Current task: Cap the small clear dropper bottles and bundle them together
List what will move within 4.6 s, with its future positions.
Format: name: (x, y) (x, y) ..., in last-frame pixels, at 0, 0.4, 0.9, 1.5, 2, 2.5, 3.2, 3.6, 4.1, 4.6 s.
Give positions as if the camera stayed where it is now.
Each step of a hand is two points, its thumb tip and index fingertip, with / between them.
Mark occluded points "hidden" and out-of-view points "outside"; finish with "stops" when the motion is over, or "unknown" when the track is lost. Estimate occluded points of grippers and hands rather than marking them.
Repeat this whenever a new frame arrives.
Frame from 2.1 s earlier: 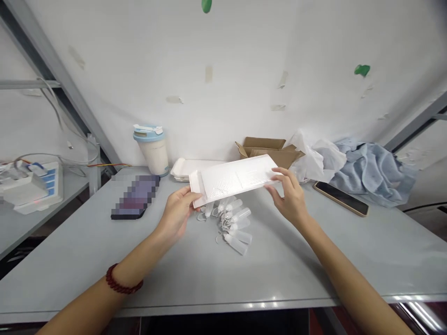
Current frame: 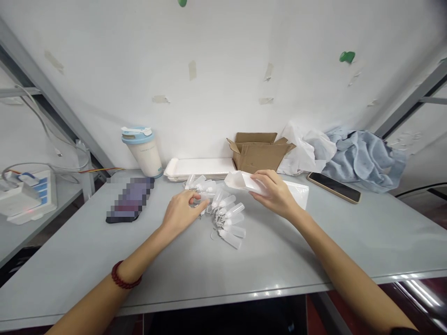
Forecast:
white paper packaging sleeve: (266, 189) (263, 191) (260, 194) (256, 200) (257, 202) (259, 198) (261, 195) (261, 197) (258, 200) (259, 202)
small clear dropper bottle: (204, 199) (205, 194) (204, 190) (217, 196) hidden hidden hidden hidden hidden hidden
small clear dropper bottle: hidden hidden hidden hidden hidden (204, 194) (204, 195) (209, 193) (218, 198) hidden
left hand: (207, 199)/(200, 201) (203, 197)/(200, 202) (198, 190)/(193, 190) (211, 200)/(213, 194) (215, 206)/(223, 207) (194, 192)/(196, 190) (193, 188)/(191, 193) (198, 191)/(197, 195) (207, 198)/(208, 202) (213, 205)/(220, 203)
right hand: (252, 191)/(250, 179) (249, 195)/(246, 182) (246, 199)/(244, 186) (240, 207)/(237, 193) (239, 209)/(235, 195) (242, 203)/(240, 189) (245, 199)/(244, 185) (243, 202)/(241, 189) (241, 207)/(237, 192) (240, 211)/(234, 196)

